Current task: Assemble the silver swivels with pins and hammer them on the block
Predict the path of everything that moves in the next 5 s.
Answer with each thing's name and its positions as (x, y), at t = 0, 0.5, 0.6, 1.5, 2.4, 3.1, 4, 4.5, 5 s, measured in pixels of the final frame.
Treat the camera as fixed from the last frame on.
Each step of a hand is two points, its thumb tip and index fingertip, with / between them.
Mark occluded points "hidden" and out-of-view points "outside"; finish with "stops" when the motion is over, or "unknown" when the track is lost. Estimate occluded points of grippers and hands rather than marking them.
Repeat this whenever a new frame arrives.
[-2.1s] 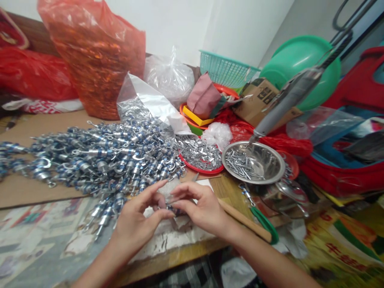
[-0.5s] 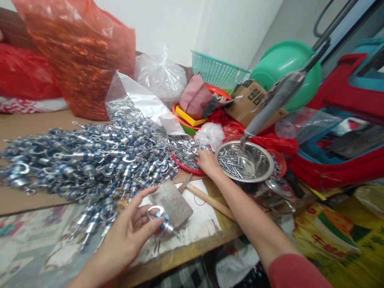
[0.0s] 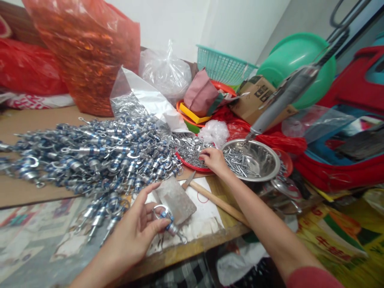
wooden-handled hammer: (217, 202) (217, 202) (217, 202) (217, 202) (229, 237) (221, 204) stops
silver swivel hook with blue bands: (169, 223) (169, 223) (169, 223) (165, 221) (169, 225) (168, 217) (169, 211) (176, 216) (172, 212)
left hand: (169, 215)/(160, 186) (167, 214)/(153, 184) (167, 215)/(153, 185) (166, 213)/(155, 188) (166, 215)/(154, 189) (165, 213)/(163, 213) (169, 213)/(170, 197) (168, 214)/(170, 215) (169, 213)/(170, 221)
right hand: (199, 157)/(197, 157) (172, 207)/(167, 212) (179, 206)/(168, 212) (168, 245)/(156, 230) (216, 227)/(200, 207) (205, 171)/(199, 169) (172, 201)/(177, 186) (176, 226)/(175, 212) (187, 223)/(172, 221)

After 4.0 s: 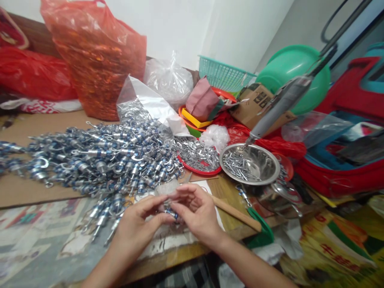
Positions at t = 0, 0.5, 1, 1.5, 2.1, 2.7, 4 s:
wooden-handled hammer: (222, 206) (222, 206) (222, 206) (222, 206) (222, 206) (222, 206) (226, 217)
silver swivel hook with blue bands: (172, 212) (178, 216) (175, 212) (171, 217) (170, 219) (169, 221) (170, 222)
left hand: (171, 214)/(172, 199) (171, 215)/(173, 216) (171, 213)/(173, 221) (175, 217)/(165, 188) (172, 217)/(162, 185) (172, 220)/(164, 186) (173, 221)/(165, 187)
right hand: (174, 201)/(179, 188) (178, 226)/(177, 212) (189, 223)/(174, 221) (200, 172)/(195, 171) (203, 162)/(200, 160) (172, 209)/(167, 210) (212, 213)/(203, 196)

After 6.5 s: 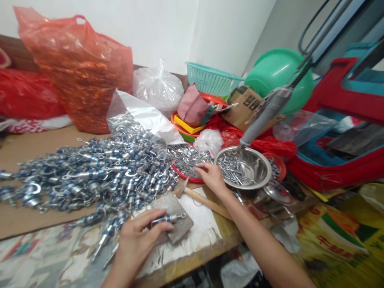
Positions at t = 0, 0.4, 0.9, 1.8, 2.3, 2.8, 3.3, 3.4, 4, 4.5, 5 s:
wooden-handled hammer: (210, 204) (210, 204) (210, 204) (210, 204) (210, 204) (210, 204) (210, 204) (210, 204) (210, 204) (210, 204) (222, 219)
silver swivel hook with blue bands: (168, 218) (165, 221) (162, 222) (167, 239) (166, 234) (166, 237) stops
left hand: (169, 219)/(167, 214) (164, 223)/(167, 213) (163, 223)/(168, 217) (164, 233)/(167, 240) (166, 232)/(158, 209) (168, 227)/(160, 199) (165, 231)/(155, 198) stops
right hand: (195, 170)/(193, 170) (170, 215)/(166, 219) (169, 218)/(166, 223) (184, 244)/(167, 242) (172, 244)/(166, 241) (196, 169)/(198, 165) (185, 198)/(183, 201) (174, 226)/(171, 232) (165, 225)/(162, 227) (185, 204)/(179, 203) (210, 218)/(200, 201)

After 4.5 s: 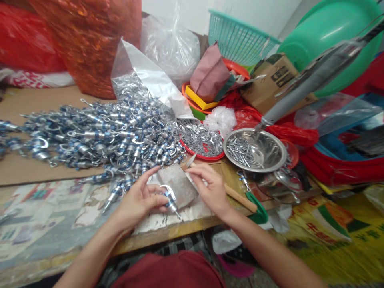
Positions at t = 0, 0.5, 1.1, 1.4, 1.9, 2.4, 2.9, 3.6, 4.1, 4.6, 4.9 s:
wooden-handled hammer: (223, 187) (233, 191) (222, 186) (214, 183) stops
silver swivel hook with blue bands: (171, 202) (171, 203) (171, 201) (172, 195) (176, 194) (172, 193) (175, 193) (171, 200) stops
left hand: (171, 197)/(160, 168) (169, 198)/(159, 168) (170, 196)/(161, 169) (168, 190)/(169, 190) (170, 194)/(174, 183) (168, 193)/(175, 191) (170, 192)/(174, 195) (172, 194)/(167, 174) (170, 196)/(164, 170) stops
right hand: (192, 175)/(186, 173) (217, 191)/(209, 173) (206, 185)/(200, 171) (205, 152)/(200, 151) (193, 154)/(190, 152) (176, 197)/(172, 191) (187, 202)/(172, 198) (203, 146)/(199, 138) (184, 187)/(174, 190) (175, 194)/(172, 198) (171, 193)/(165, 190)

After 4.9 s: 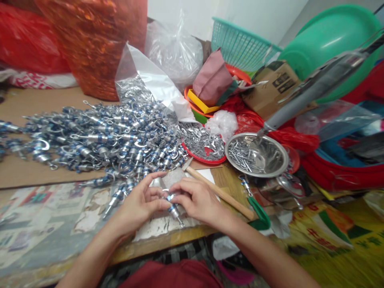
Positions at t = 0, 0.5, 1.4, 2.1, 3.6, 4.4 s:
silver swivel hook with blue bands: (172, 207) (173, 207) (173, 208) (179, 197) (174, 202) (173, 203)
left hand: (173, 203)/(167, 175) (172, 202)/(167, 175) (173, 203)/(170, 182) (174, 196)/(179, 189) (177, 200)/(167, 178) (173, 198)/(164, 175)
right hand: (174, 198)/(168, 195) (204, 179)/(202, 175) (211, 192)/(203, 178) (202, 150)/(197, 148) (204, 161)/(194, 157) (207, 151)/(203, 150)

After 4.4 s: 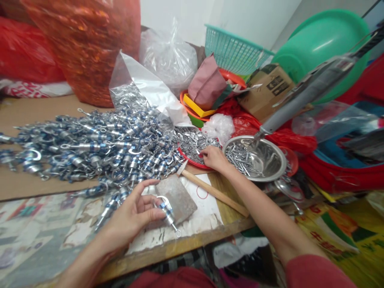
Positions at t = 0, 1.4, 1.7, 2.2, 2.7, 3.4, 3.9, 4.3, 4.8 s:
wooden-handled hammer: (213, 192) (213, 192) (213, 192) (213, 192) (214, 194) (228, 221) (219, 201) (220, 212) (220, 212)
right hand: (204, 155)/(199, 154) (179, 201)/(184, 177) (192, 193)/(185, 191) (173, 212)/(168, 214) (199, 191)/(193, 180) (217, 221)/(198, 206) (207, 197)/(203, 184) (185, 210)/(174, 211) (170, 208)/(163, 212)

